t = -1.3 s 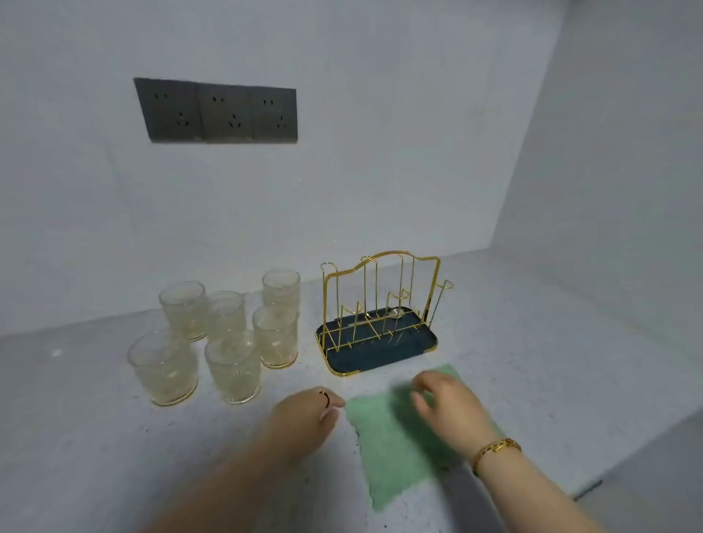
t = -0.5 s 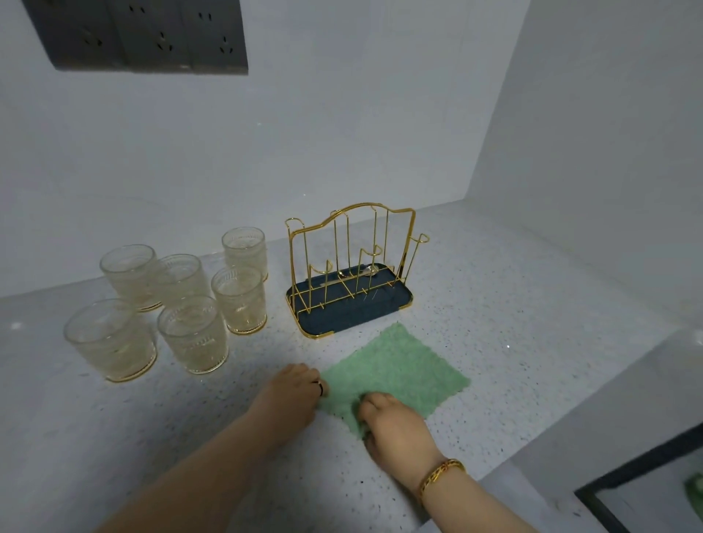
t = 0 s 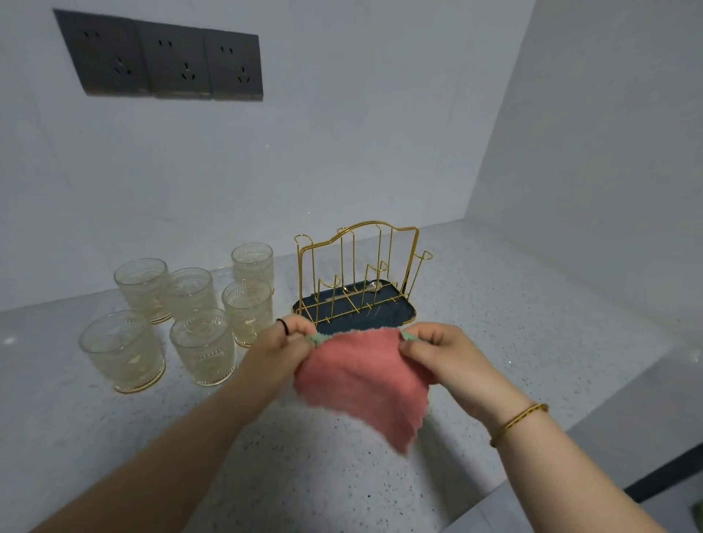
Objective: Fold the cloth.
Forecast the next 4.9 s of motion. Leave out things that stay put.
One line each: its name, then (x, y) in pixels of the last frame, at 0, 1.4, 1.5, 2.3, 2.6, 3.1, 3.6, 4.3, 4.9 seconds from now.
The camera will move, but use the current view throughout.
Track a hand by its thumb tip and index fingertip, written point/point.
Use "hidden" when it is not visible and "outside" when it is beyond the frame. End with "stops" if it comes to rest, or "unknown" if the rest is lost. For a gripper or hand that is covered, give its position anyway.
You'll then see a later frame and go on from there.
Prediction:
green and pink cloth: (365, 379) (342, 461) (343, 462) (350, 471) (348, 470) (316, 453) (332, 457) (343, 429) (334, 419)
left hand: (309, 338)/(320, 348) (322, 505)/(323, 516) (323, 508)/(322, 521) (315, 421)/(311, 396) (309, 431)/(304, 430) (237, 454)/(278, 456) (269, 476)/(311, 452) (325, 390)/(307, 411) (297, 451)/(321, 453)
right hand: (396, 341)/(394, 356) (388, 483)/(383, 490) (393, 481)/(388, 488) (382, 414)/(385, 386) (379, 404)/(377, 391) outside/(300, 527) (358, 517)/(347, 513) (375, 409)/(385, 428) (342, 462)/(335, 431)

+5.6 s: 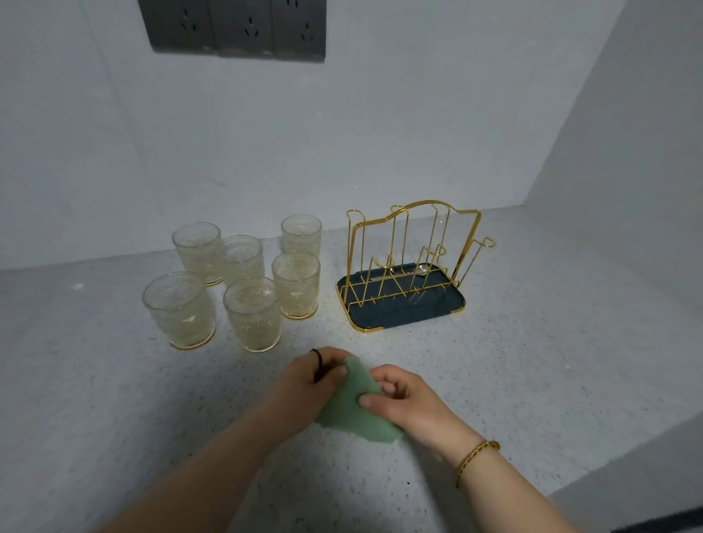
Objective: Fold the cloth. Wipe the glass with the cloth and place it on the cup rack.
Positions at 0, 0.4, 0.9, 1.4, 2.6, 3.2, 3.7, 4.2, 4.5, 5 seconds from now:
green and pink cloth: (354, 404) (331, 380) (331, 344) (334, 345) (296, 279) (298, 261) (316, 257) (337, 243) (312, 250) (308, 248)
embossed clear glass: (254, 314) (254, 314) (253, 311) (249, 313) (260, 281) (262, 276) (270, 274) (292, 257) (275, 269) (267, 265)
left hand: (341, 363)/(356, 364) (250, 346)/(246, 333) (279, 334)/(233, 300) (268, 332)/(231, 310) (286, 273)/(274, 285) (279, 267)/(265, 286) (308, 277)/(280, 283) (281, 264)/(270, 249) (291, 279)/(278, 263) (263, 248)/(289, 263)
right hand: (354, 399)/(353, 388) (335, 352)/(324, 353) (336, 320)/(325, 318) (340, 322)/(329, 320) (280, 274)/(291, 224) (282, 249)/(287, 207) (288, 242)/(283, 217) (308, 239)/(327, 202) (288, 249)/(305, 196) (273, 253)/(300, 191)

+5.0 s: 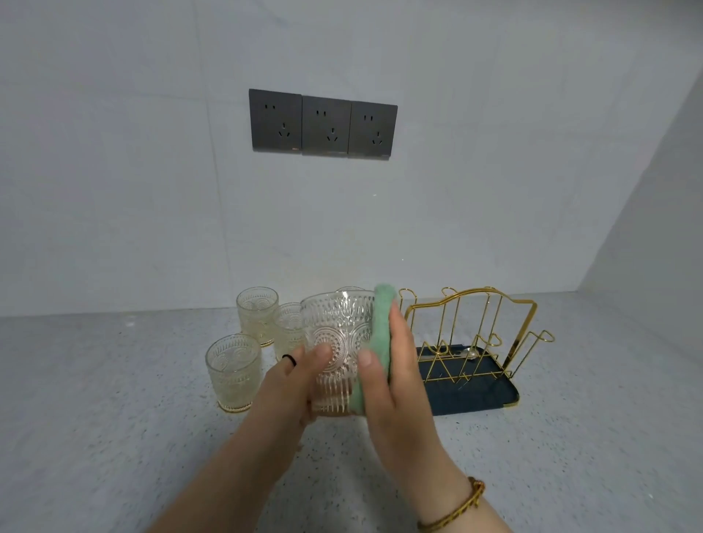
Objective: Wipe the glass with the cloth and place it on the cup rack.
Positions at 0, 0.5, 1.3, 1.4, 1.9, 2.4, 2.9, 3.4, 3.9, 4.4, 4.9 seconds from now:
green and pink cloth: (379, 341) (391, 339) (360, 350) (380, 352) (397, 338) (360, 352) (346, 366) (388, 345) (372, 345) (376, 347) (390, 343)
embossed clear glass: (338, 353) (346, 347) (326, 348) (337, 353) (353, 350) (326, 345) (322, 350) (346, 364) (327, 352) (330, 353) (344, 370)
left hand: (342, 340)/(352, 346) (360, 345)/(353, 346) (333, 354)/(335, 355) (350, 355)/(338, 360) (336, 345)/(338, 333) (349, 321)/(344, 336) (339, 326)/(337, 342) (350, 335)/(318, 317) (336, 332)/(364, 343) (344, 334)/(350, 332) (346, 339)/(354, 343)
right hand: (349, 344)/(373, 285) (363, 334)/(367, 293) (337, 359)/(369, 299) (363, 322)/(361, 287) (366, 339)/(390, 286) (334, 361)/(357, 296) (322, 383)/(351, 312) (373, 339)/(360, 308) (349, 353)/(356, 300) (353, 358)/(348, 308) (377, 345)/(356, 312)

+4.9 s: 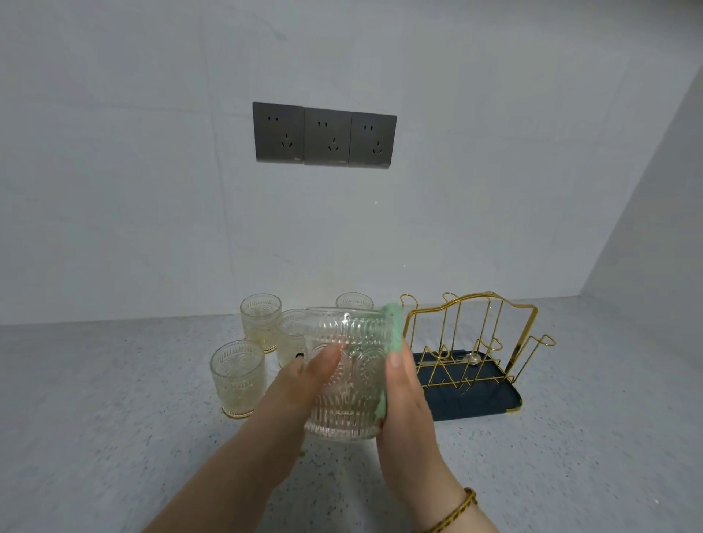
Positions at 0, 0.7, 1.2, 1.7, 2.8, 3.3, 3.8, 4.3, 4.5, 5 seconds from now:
green and pink cloth: (390, 346) (371, 329) (373, 319) (383, 317) (340, 357) (390, 317) (364, 397) (348, 421) (342, 418) (329, 418)
embossed clear glass: (346, 373) (333, 366) (331, 356) (338, 367) (314, 349) (345, 392) (344, 404) (350, 404) (346, 404) (335, 401)
left hand: (347, 341)/(356, 346) (346, 349)/(378, 357) (330, 333)/(363, 338) (331, 349)/(371, 353) (317, 335)/(354, 332) (353, 399)/(352, 358) (333, 365)/(348, 368) (338, 382)/(345, 398) (326, 379)/(344, 391) (314, 372)/(342, 378)
right hand: (377, 348)/(357, 316) (358, 325)/(370, 282) (354, 319)/(343, 290) (357, 330)/(358, 288) (325, 382)/(340, 316) (396, 334)/(386, 316) (357, 398)/(366, 407) (345, 442)/(331, 443) (342, 441)/(340, 431) (323, 431)/(299, 413)

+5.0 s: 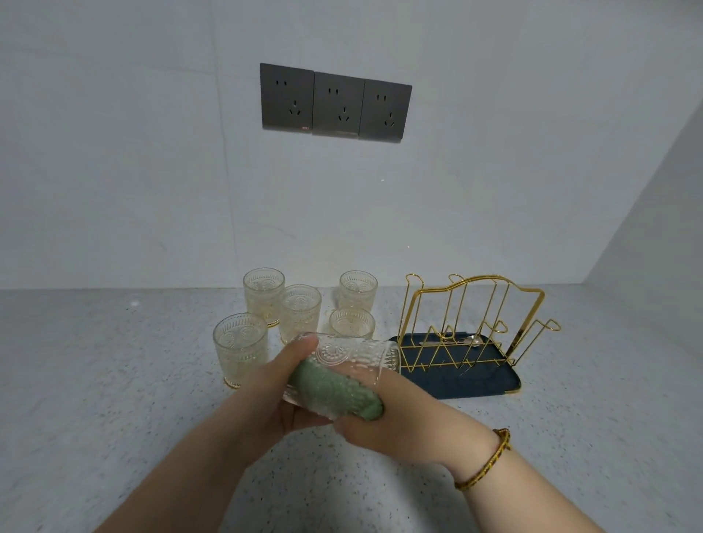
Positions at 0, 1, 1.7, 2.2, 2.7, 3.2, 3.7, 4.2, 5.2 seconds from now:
green and pink cloth: (335, 392) (338, 381) (335, 387) (334, 383) (328, 380) (326, 380) (324, 408) (351, 378) (361, 387)
embossed clear glass: (342, 376) (340, 377) (336, 388) (334, 383) (330, 381) (325, 383) (323, 404) (326, 410) (290, 337)
left hand: (322, 346)/(349, 353) (327, 353)/(344, 346) (329, 377)/(334, 346) (328, 369)/(328, 340) (325, 371)/(329, 343) (303, 397)/(315, 346) (317, 406)/(327, 374) (326, 460)/(338, 413) (325, 389)/(314, 355)
right hand: (329, 405)/(305, 386) (331, 411)/(321, 392) (316, 404)/(310, 389) (320, 390)/(310, 377) (309, 407)/(307, 391) (312, 403)/(315, 398) (316, 419)/(306, 408) (334, 368)/(349, 373) (393, 341)/(328, 354)

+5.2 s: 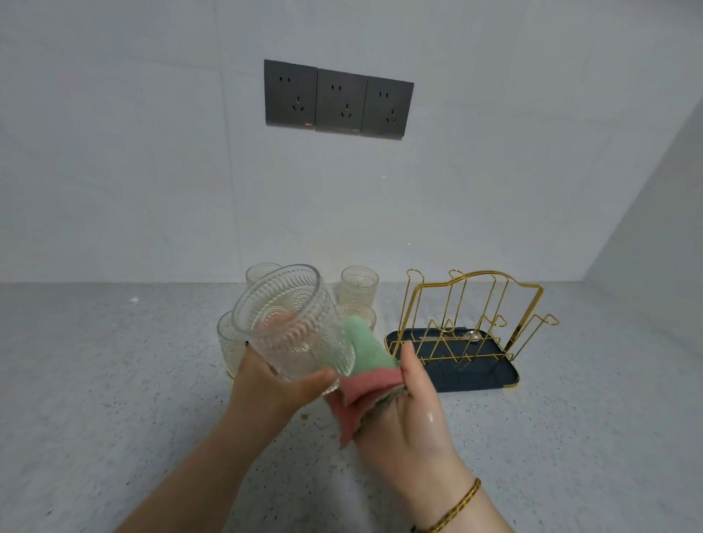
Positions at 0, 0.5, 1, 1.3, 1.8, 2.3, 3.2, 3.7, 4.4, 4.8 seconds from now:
green and pink cloth: (365, 374) (371, 372) (368, 337) (366, 346) (374, 353) (363, 341) (378, 355) (375, 358) (361, 356) (368, 379)
embossed clear glass: (294, 327) (290, 339) (327, 364) (341, 381) (336, 370) (336, 373) (334, 376) (338, 381) (332, 393) (325, 382)
left hand: (329, 378)/(318, 345) (331, 383)/(294, 330) (342, 419)/(319, 352) (357, 432)/(347, 344) (349, 426)/(332, 343) (293, 345)/(338, 361) (315, 351)/(338, 343) (313, 388)/(341, 353) (300, 362)/(344, 392) (299, 410)/(310, 332)
right hand: (395, 329)/(333, 342) (415, 319)/(351, 341) (353, 311)/(337, 300) (348, 342)/(335, 300) (360, 349)/(345, 333) (348, 328)/(339, 309) (357, 337)/(351, 329) (358, 344)/(353, 338) (346, 350)/(340, 334) (354, 357)/(346, 345)

